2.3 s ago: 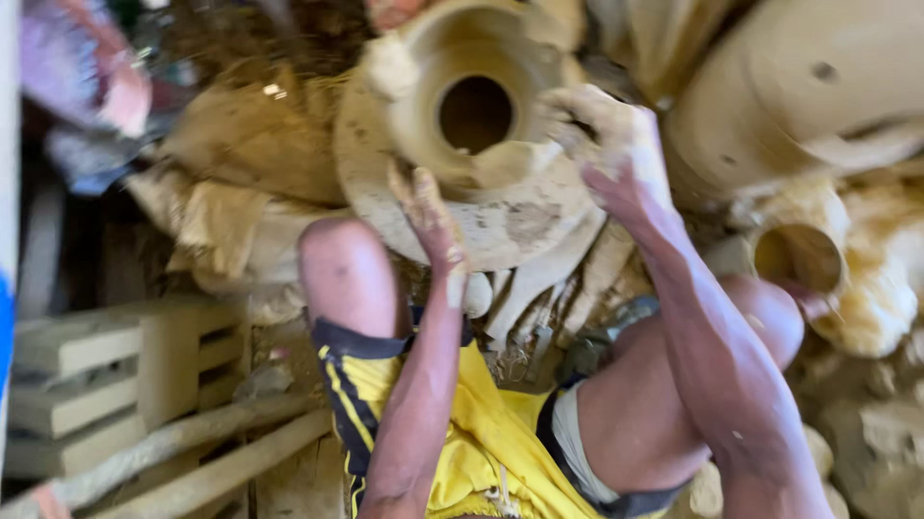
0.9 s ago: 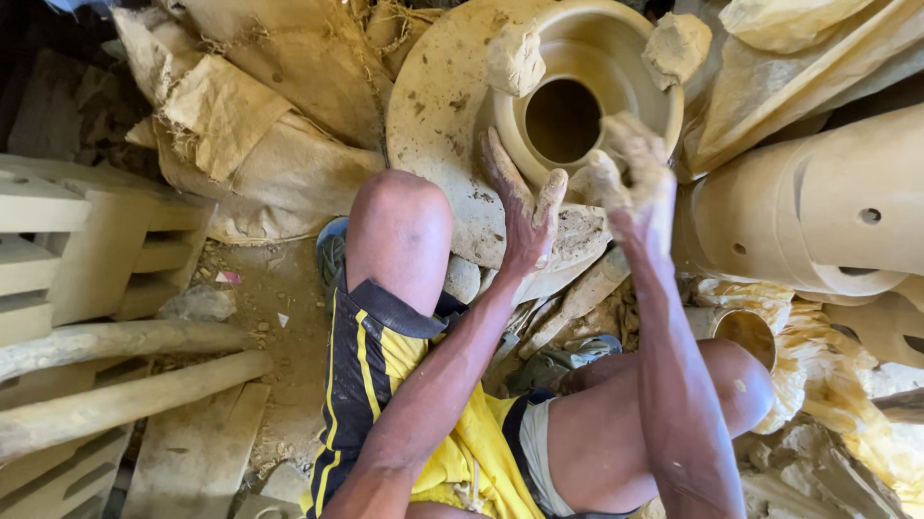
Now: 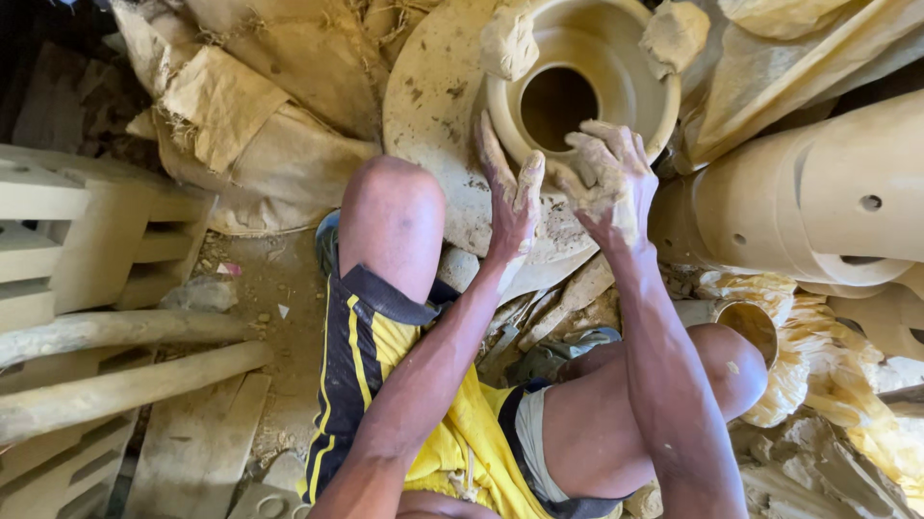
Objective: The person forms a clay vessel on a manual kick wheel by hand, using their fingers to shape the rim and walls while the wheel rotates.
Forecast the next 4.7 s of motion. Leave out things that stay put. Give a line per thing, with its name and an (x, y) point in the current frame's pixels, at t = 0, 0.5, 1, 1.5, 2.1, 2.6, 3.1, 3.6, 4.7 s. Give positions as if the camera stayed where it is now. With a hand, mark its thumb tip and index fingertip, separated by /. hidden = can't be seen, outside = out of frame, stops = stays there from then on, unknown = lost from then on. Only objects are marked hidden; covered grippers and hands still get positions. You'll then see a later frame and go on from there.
clay vessel with three rim knobs: (575, 89) (574, 86) (601, 91) (602, 81) (678, 108) (650, 105) (577, 77) (575, 75) (574, 90)
round pottery wheel: (517, 141) (517, 141) (517, 141) (517, 141) (517, 141) (517, 141) (517, 141) (517, 141) (534, 135)
left hand: (540, 156)/(484, 116) (530, 154)/(479, 112) (561, 176)/(487, 105) (625, 131)/(608, 136) (669, 211)/(678, 146) (638, 152)/(648, 105) (551, 123)/(517, 94) (575, 146)/(558, 114) (524, 116)/(443, 87)
right hand: (562, 170)/(574, 139) (589, 127)/(601, 95) (854, 109)/(763, 71) outside/(893, 113) outside (846, 158)/(839, 116) (834, 133)/(814, 118) (812, 164)/(824, 122) (913, 140)/(884, 111)

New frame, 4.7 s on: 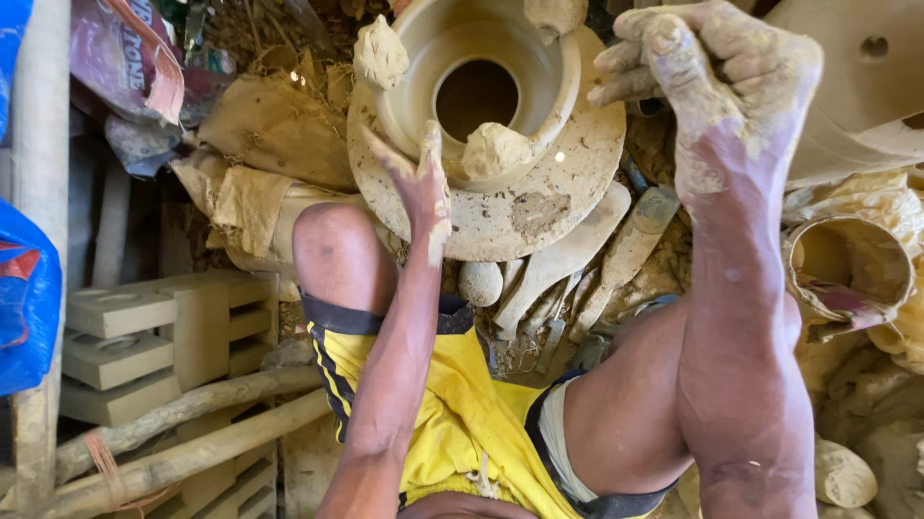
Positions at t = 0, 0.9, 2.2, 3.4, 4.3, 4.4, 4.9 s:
clay vessel with three rim knobs: (478, 84) (489, 84) (495, 82) (434, 84) (420, 121) (423, 122) (483, 76)
round pottery wheel: (485, 133) (492, 135) (518, 142) stops
left hand: (437, 127)/(360, 130) (386, 50)/(331, 34) (486, 188)/(500, 131) (483, 185)/(477, 152) (488, 183)/(482, 162) (487, 215)/(476, 137) (534, 181)/(532, 115)
right hand: (659, 34)/(636, 11) (744, 50)/(708, 46) (659, 64)/(639, 53) (523, 115)/(523, 62) (529, 97)/(531, 55) (566, 82)/(570, 44) (580, 134)/(601, 46)

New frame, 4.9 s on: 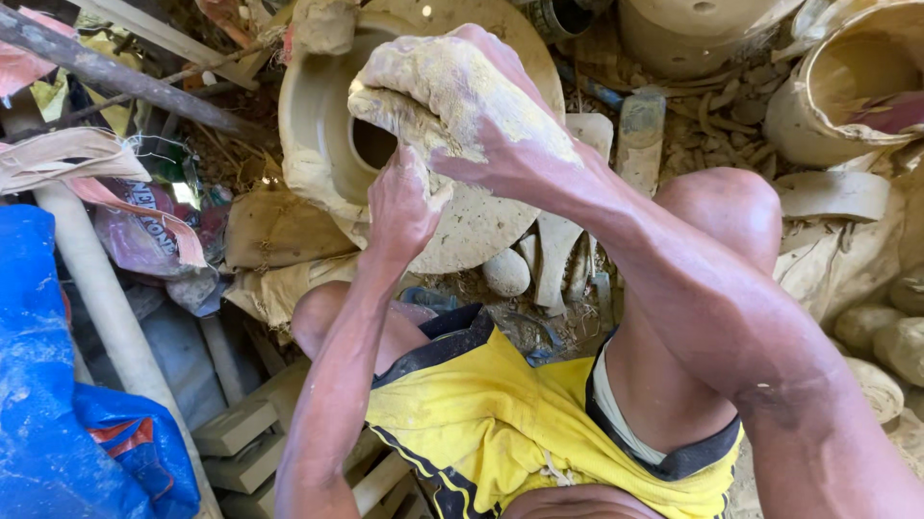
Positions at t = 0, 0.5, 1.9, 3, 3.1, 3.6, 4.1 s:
left hand: (457, 190)/(425, 137) (450, 194)/(429, 149) (475, 204)/(415, 137) (454, 174)/(425, 146) (456, 167)/(427, 144) (460, 157)/(427, 102) (459, 133)/(426, 100)
right hand: (425, 150)/(386, 85) (428, 146)/(398, 72) (487, 146)/(446, 87) (495, 166)/(490, 140) (499, 168)/(491, 137) (517, 139)/(504, 128) (487, 117)/(476, 83)

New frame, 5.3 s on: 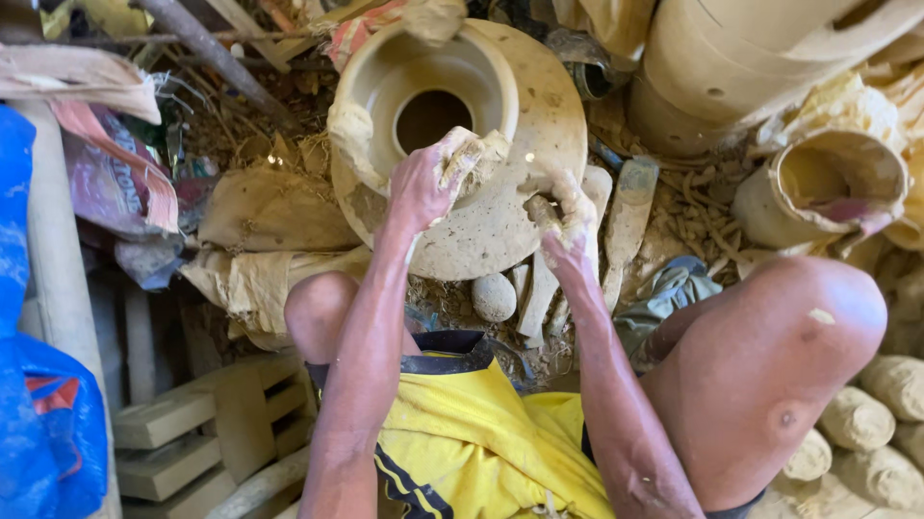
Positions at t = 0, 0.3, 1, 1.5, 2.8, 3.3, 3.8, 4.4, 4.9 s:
clay vessel with three rim knobs: (427, 112) (436, 103) (426, 106) (396, 126) (379, 148) (381, 145) (423, 135) (401, 149) (405, 142)
round pottery wheel: (459, 151) (458, 150) (438, 159) stops
left hand: (470, 165)/(471, 138) (484, 151)/(482, 142) (482, 160)/(479, 152) (414, 197)/(341, 193) (408, 166)/(368, 175) (400, 168)/(363, 171) (389, 166)/(361, 161) (395, 175)/(353, 171) (401, 168)/(359, 163)
right hand: (532, 204)/(528, 167) (508, 200)/(498, 141) (481, 208)/(502, 157) (524, 190)/(540, 143) (397, 165)/(380, 145) (384, 186)/(392, 187) (426, 189)/(435, 163) (401, 180)/(411, 174) (411, 190)/(422, 159)

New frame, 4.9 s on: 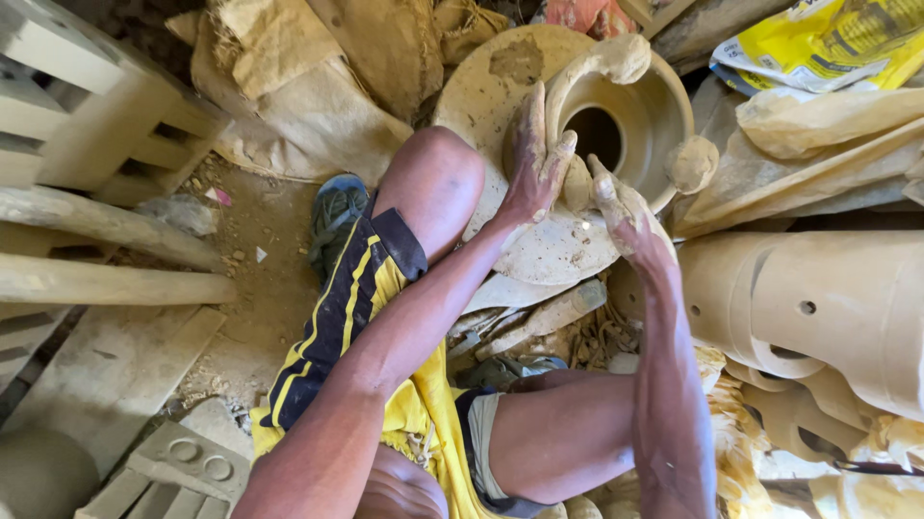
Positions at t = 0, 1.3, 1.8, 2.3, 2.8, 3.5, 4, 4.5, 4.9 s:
clay vessel with three rim knobs: (609, 133) (630, 135) (640, 133) (625, 131) (629, 141) (653, 139) (690, 155) (673, 155) (670, 156)
left hand: (573, 139)/(535, 90) (552, 200)/(536, 157) (572, 158)/(522, 107) (563, 175)/(536, 132) (574, 160)/(538, 106) (634, 205)/(635, 151) (642, 183)/(654, 143) (638, 184)/(638, 181) (633, 165)/(628, 167)
right hand: (602, 178)/(598, 154) (585, 175)/(640, 189) (602, 182)/(648, 174) (617, 181)/(633, 167) (602, 167)/(598, 167) (818, 219)/(749, 176) (828, 243)/(777, 224) (603, 252)/(606, 267) (541, 277)/(561, 261)

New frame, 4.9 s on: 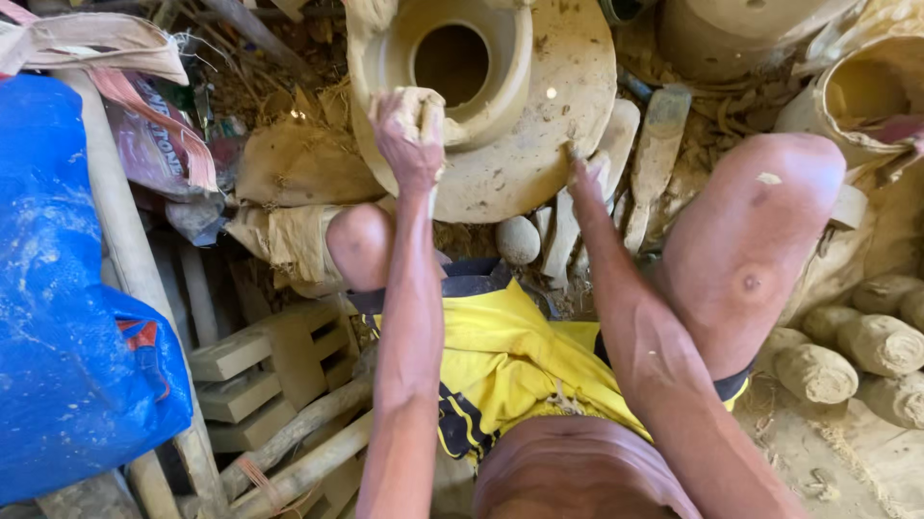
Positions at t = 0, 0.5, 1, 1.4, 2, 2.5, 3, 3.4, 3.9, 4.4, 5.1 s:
clay vessel with three rim knobs: (442, 58) (419, 72) (430, 81) (419, 92) (414, 80) (423, 77) (431, 65) (435, 68) (435, 64) (427, 70) (421, 69)
round pottery wheel: (484, 95) (464, 105) (471, 124) (458, 130) (460, 122) (467, 121) (468, 110) (463, 110) (466, 106) (476, 107) (467, 111)
left hand: (430, 98)/(434, 100) (383, 118)/(319, 95) (517, 142)/(473, 78) (509, 116)/(482, 88) (500, 165)/(473, 86) (443, 137)/(460, 99) (501, 134)/(471, 81) (506, 145)/(471, 55) (515, 132)/(469, 52) (513, 142)/(475, 46) (500, 100)/(482, 74)
right hand: (571, 182)/(573, 153) (553, 178)/(566, 185) (532, 202)/(572, 204) (530, 207)/(545, 200) (533, 204)/(550, 186) (540, 197)/(560, 190) (531, 188)/(546, 185) (530, 191)/(538, 186) (551, 178)/(542, 172) (546, 143)/(568, 113) (451, 216)/(445, 204)

